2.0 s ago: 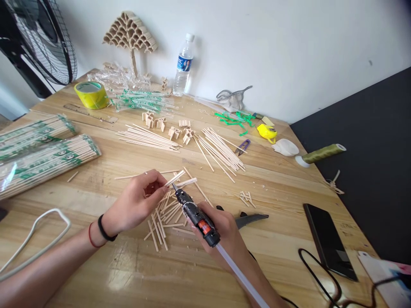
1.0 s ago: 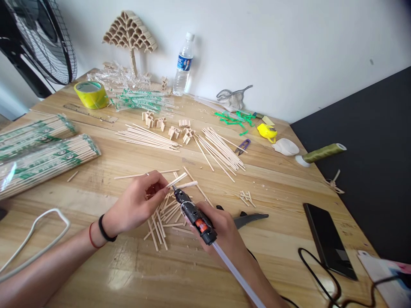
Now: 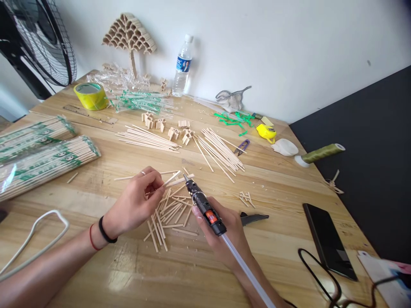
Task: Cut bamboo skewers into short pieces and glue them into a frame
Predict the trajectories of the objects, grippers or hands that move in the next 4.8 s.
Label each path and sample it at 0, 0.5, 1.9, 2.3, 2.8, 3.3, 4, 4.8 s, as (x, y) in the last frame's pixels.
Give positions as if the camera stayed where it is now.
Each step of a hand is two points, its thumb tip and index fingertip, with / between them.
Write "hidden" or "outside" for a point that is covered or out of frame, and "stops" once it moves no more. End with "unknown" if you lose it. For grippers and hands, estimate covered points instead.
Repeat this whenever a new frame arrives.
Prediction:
right hand: (196, 211)/(198, 215) (195, 213)/(197, 217) (197, 216)/(199, 220) (195, 217)/(198, 220) (195, 214)/(199, 220) (195, 220)/(193, 222) (196, 219)/(196, 221) (198, 218)/(198, 221)

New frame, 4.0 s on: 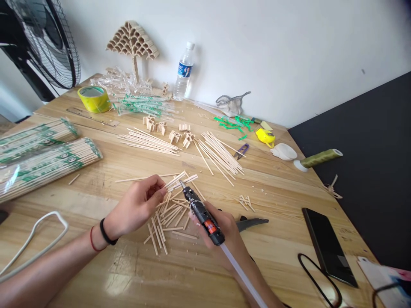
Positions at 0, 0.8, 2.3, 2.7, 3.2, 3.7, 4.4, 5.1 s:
black hot glue gun: (203, 215) (205, 218) (202, 219) (199, 220) (206, 217) (203, 218) (201, 218) (196, 219)
bamboo skewer frame with glued pieces: (176, 186) (177, 187) (178, 190) (184, 188) (180, 190) (179, 190) (178, 192) (188, 190)
short bamboo stick pieces: (175, 179) (175, 180) (178, 182) (178, 183) stops

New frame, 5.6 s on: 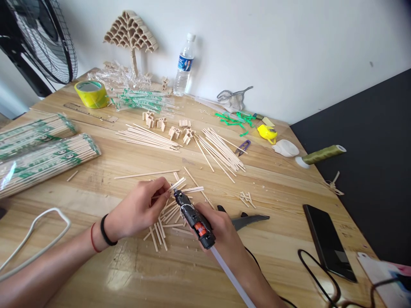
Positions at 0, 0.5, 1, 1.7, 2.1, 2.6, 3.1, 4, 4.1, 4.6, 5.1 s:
black hot glue gun: (193, 217) (193, 218) (191, 218) (231, 192) (233, 193) (231, 200) (242, 199) (208, 215) (208, 215) (213, 208) (211, 210)
bamboo skewer frame with glued pieces: (189, 190) (189, 190) (189, 192) (183, 191) (185, 195) (188, 199) (184, 189) (182, 180) stops
short bamboo stick pieces: (178, 183) (177, 184) (177, 184) (178, 184) (180, 188) (184, 209) (176, 189) (171, 176) stops
left hand: (172, 193)/(170, 202) (171, 192)/(169, 202) (170, 194)/(166, 203) (171, 194)/(172, 199) (172, 198)/(175, 201) (174, 200)/(182, 204) (172, 192)/(175, 197) (171, 188)/(170, 194) stops
right hand: (194, 224)/(192, 226) (194, 224)/(192, 227) (196, 227)/(193, 230) (214, 193)/(213, 200) (215, 193)/(214, 202) (210, 197)/(207, 197) (219, 196)/(217, 202) (193, 214)/(203, 224) (192, 215)/(202, 224) (199, 207)/(206, 218) (197, 208)/(201, 218)

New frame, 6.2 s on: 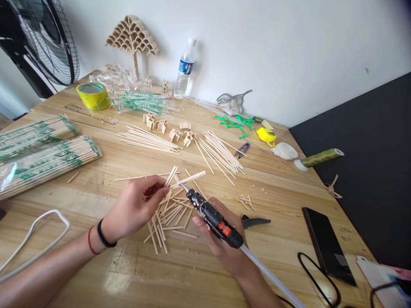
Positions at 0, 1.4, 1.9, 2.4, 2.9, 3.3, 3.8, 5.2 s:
black hot glue gun: (214, 218) (217, 216) (220, 215) (223, 213) (220, 216) (222, 214) (227, 213) (230, 209)
right hand: (196, 215)/(205, 228) (198, 212)/(208, 224) (202, 211)/(208, 224) (205, 208)/(208, 219) (202, 209)/(208, 219) (202, 208)/(210, 220) (207, 207)/(209, 216) (212, 202)/(219, 216)

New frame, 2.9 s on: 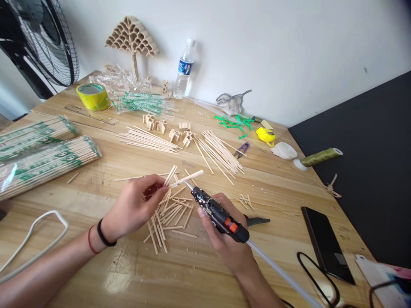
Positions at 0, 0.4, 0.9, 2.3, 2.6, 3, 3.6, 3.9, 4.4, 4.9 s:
black hot glue gun: (219, 215) (221, 213) (226, 212) (229, 208) (228, 210) (229, 209) (241, 200) (238, 199) (233, 197) (233, 199)
bamboo skewer frame with glued pieces: (178, 182) (178, 182) (178, 182) (177, 182) (178, 184) (178, 183) (183, 197) (188, 204) stops
short bamboo stick pieces: (171, 175) (171, 175) (171, 176) (168, 175) (171, 177) (170, 176) (178, 186) (182, 192) (187, 199) (189, 198)
left hand: (170, 189)/(167, 195) (169, 190)/(167, 197) (170, 189)/(167, 195) (169, 188)/(165, 196) (170, 189)/(167, 198) (170, 189)/(166, 197) (176, 199)/(170, 211) (183, 206)/(172, 219) (185, 208)/(170, 222) (183, 204)/(179, 211)
right hand: (201, 208)/(207, 218) (202, 208)/(210, 219) (206, 206)/(208, 215) (211, 201)/(218, 216) (209, 203)/(214, 215) (211, 202)/(210, 211) (213, 200)/(217, 204) (210, 200)/(218, 204) (208, 198)/(213, 201) (207, 200)/(209, 203)

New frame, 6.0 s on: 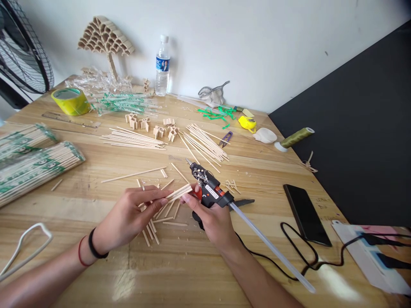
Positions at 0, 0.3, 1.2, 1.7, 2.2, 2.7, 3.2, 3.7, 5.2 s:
black hot glue gun: (210, 187) (210, 186) (207, 187) (198, 193) (195, 194) (197, 191) (201, 190) (199, 189) (215, 185)
bamboo skewer frame with glued pieces: (169, 198) (169, 197) (167, 203) (148, 232) (147, 235) (156, 244) (155, 237) (154, 237) (152, 213)
short bamboo stick pieces: (178, 190) (178, 191) (176, 194) (171, 202) (169, 203) (167, 207) (160, 197) (160, 198) (167, 187)
left hand: (167, 200)/(177, 197) (168, 199)/(171, 201) (168, 200)/(169, 204) (170, 206)/(165, 211) (170, 206)/(163, 212) (170, 207)/(165, 212) (158, 196)/(157, 202) (160, 209)/(155, 216) (164, 200)/(159, 205)
right hand: (185, 192)/(189, 195) (185, 193)/(190, 195) (183, 196)/(186, 199) (175, 204)/(177, 205) (174, 206)/(178, 205) (175, 200)/(180, 203) (178, 196)/(184, 198) (179, 195)/(181, 198) (193, 190)/(195, 188)

